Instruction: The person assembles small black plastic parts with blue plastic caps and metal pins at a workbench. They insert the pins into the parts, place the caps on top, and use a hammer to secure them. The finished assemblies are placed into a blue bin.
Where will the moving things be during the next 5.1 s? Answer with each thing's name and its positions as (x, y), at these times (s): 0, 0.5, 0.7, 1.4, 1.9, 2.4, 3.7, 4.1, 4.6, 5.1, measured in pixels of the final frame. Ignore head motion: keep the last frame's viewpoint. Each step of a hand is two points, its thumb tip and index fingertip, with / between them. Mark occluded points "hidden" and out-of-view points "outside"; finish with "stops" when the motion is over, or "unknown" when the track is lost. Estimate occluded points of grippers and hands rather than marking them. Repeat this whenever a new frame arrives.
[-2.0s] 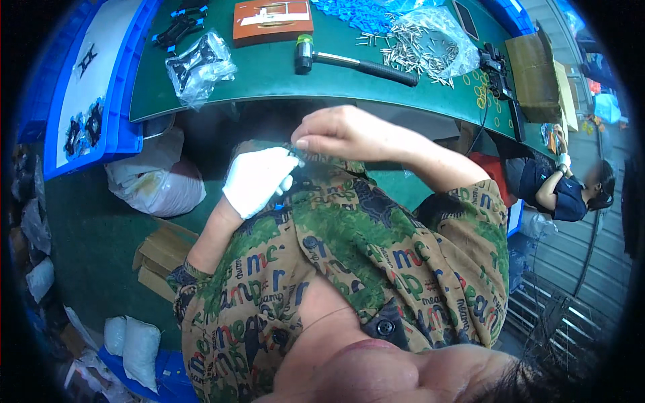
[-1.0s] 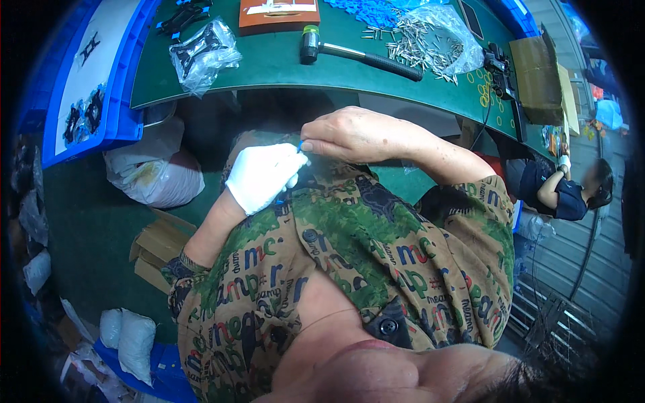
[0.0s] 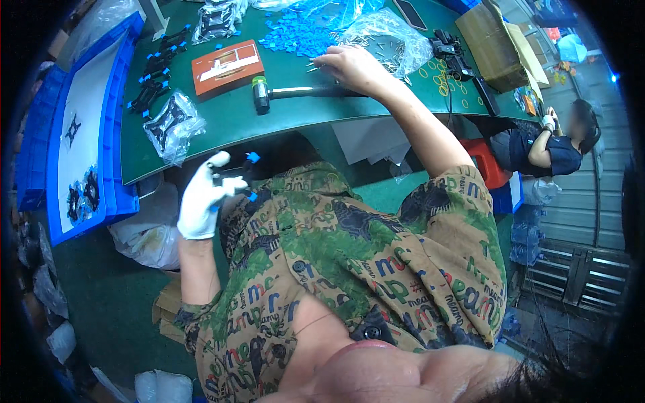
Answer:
black X-shaped plate with blue caps: (236, 179) (268, 182) (268, 177) (260, 159) (275, 168) (269, 171) (276, 204) stops
small metal pin: hidden hidden hidden hidden (272, 120) (254, 147) hidden (262, 174) stops
left hand: (224, 184)/(226, 158) (251, 168)/(261, 161) (250, 165)/(261, 159) (243, 154)/(251, 137) (259, 157)/(266, 148) (254, 157)/(255, 149) (266, 190)/(271, 190) stops
right hand: (323, 71)/(317, 64) (318, 67)/(314, 59) (318, 67)/(315, 59) (315, 70)/(316, 63) (273, 129)/(267, 130) (262, 155)/(250, 131) (273, 171)/(261, 169) (305, 59)/(304, 55) (300, 55)/(304, 52) (295, 62)/(301, 58)

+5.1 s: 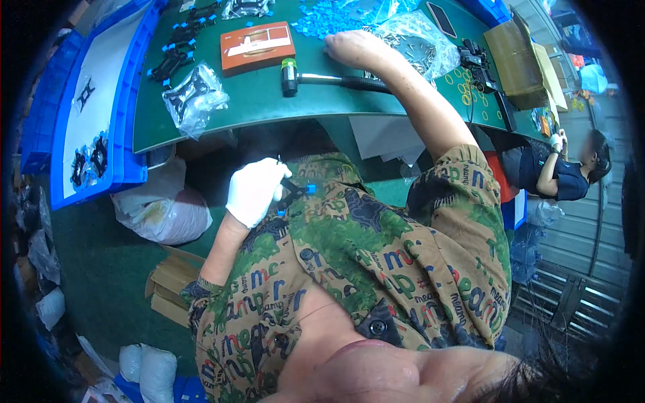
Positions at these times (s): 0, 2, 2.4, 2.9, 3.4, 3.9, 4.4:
black X-shaped plate with blue caps: (289, 190) (305, 195) (257, 153) (245, 35) (250, 35) (248, 34) (213, 26)
mallet with green and black head: (339, 82) (339, 82) (339, 82) (337, 64) outside (335, 11) (338, 29)
left hand: (282, 173)/(287, 178) (292, 184)/(300, 192) (250, 158)/(255, 143) (237, 33)/(244, 27) (241, 36)/(247, 32) (242, 34)/(238, 12) (229, 27)/(217, 25)
right hand: (326, 51)/(333, 48) (290, 175)/(311, 184) (325, 102)/(331, 94) (339, 72)/(343, 64) outside (334, 22)/(333, 6) (335, 41)/(335, 27)

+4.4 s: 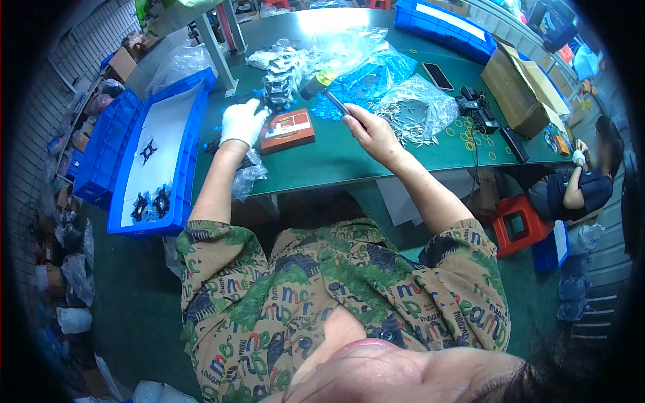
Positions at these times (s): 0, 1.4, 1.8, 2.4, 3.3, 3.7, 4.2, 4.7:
black X-shaped plate with blue caps: (254, 113) (242, 112) (195, 186) (200, 163) (203, 178) stops
mallet with green and black head: (345, 110) (344, 132) (345, 154) (345, 156) (377, 172) stops
black X-shaped plate: (240, 168) (240, 168) (240, 168) (240, 168) (254, 171) (310, 209) (325, 224) (323, 234)
small clear plastic bag: (249, 173) (249, 173) (249, 173) (249, 173) (247, 175) (302, 205) (321, 220) (367, 99)
left hand: (267, 114)/(257, 112) (249, 120)/(238, 118) (194, 175)/(186, 178) (204, 161)/(201, 161) (257, 212)/(275, 204) (302, 206)/(316, 189) (317, 217)/(326, 206) (310, 224)/(323, 213)
right hand: (344, 120)/(344, 108) (350, 144)/(348, 130) (353, 160)/(355, 151) (354, 159)/(355, 149) (281, 178)/(279, 172) (330, 226)/(320, 224) (325, 209)/(337, 205) (374, 76)/(376, 82)

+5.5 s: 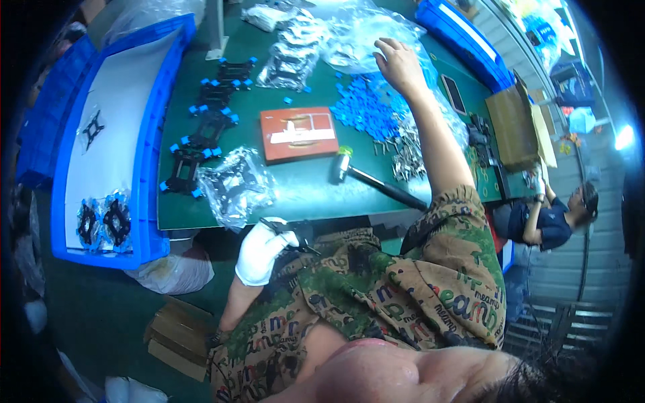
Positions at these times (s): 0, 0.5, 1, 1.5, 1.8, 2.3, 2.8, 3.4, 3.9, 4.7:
black X-shaped plate: (289, 238) (299, 229) (300, 227) (304, 230) (308, 234) (303, 236) (306, 253) (305, 262) (298, 260) (297, 261)
small metal pin: hidden hidden hidden hidden (319, 225) (310, 226) hidden hidden (302, 239) (299, 240)
left hand: (284, 237)/(286, 225) (296, 227)/(302, 220) (309, 228)/(311, 226) (313, 231)/(312, 223) (318, 235)/(314, 231) (310, 241)/(307, 232) (307, 252)/(313, 249) (306, 261)/(315, 254) (304, 250)/(310, 256) (301, 251)/(306, 256)
right hand: (376, 55)/(376, 47) (377, 145)/(374, 139) (356, 157)/(349, 151) (350, 177)/(345, 176) (325, 226)/(321, 223) (316, 232)/(309, 220) (312, 239)/(306, 233) (312, 245)/(305, 239) (339, 133)/(334, 126) (326, 135)/(325, 128)

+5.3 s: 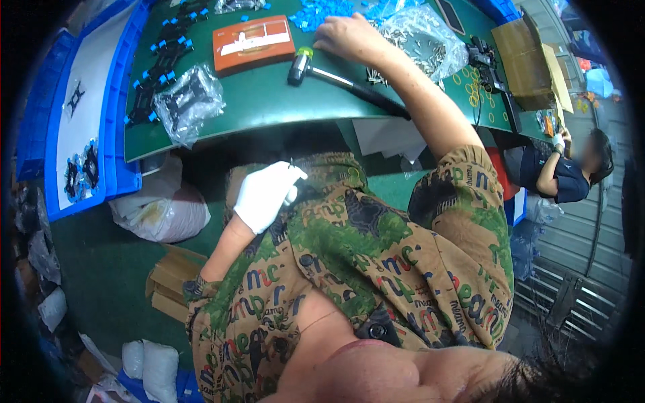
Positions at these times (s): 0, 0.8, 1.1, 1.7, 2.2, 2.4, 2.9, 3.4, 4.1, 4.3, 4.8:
black X-shaped plate: (298, 188) (302, 192) (304, 195) (308, 197) (310, 198) (310, 197) (312, 203) (303, 205) (266, 174) (274, 175) (291, 176)
left hand: (294, 177)/(302, 182) (299, 183)/(303, 184) (303, 187)/(306, 185) (307, 191)/(310, 190) (305, 193)/(309, 192) (305, 192)/(310, 188) (313, 197)/(312, 198) (295, 186)/(311, 197) (251, 169)/(258, 151) (265, 162)/(276, 154) (281, 165)/(292, 160)
right hand: (317, 45)/(322, 37) (301, 162)/(290, 156) (304, 170)/(296, 164) (308, 176)/(300, 169) (309, 176)/(302, 169) (310, 169)/(304, 161) (311, 184)/(306, 176) (302, 200)/(289, 191) (372, 82)/(364, 75) (372, 86)/(363, 78) (363, 72)/(362, 64)

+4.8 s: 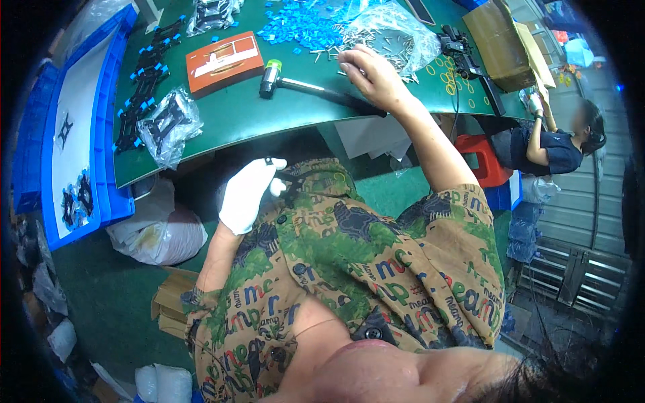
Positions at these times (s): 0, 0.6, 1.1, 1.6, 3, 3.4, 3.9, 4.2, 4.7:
black X-shaped plate: (282, 180) (285, 181) (277, 195) (279, 207) stops
left hand: (272, 171)/(282, 165) (273, 172)/(288, 166) (271, 184)/(280, 181) (273, 195)/(281, 201) (271, 211)/(280, 202) (272, 205)/(282, 201) (275, 196)/(280, 198) (269, 203)/(278, 199) (275, 198)/(280, 201)
right hand: (342, 70)/(340, 62) (278, 157)/(271, 151) (281, 175)/(265, 166) (279, 183)/(266, 178) (273, 185)/(268, 183) (273, 188)/(268, 183) (303, 51)/(300, 49) (300, 54)/(298, 51) (296, 60)/(293, 54)

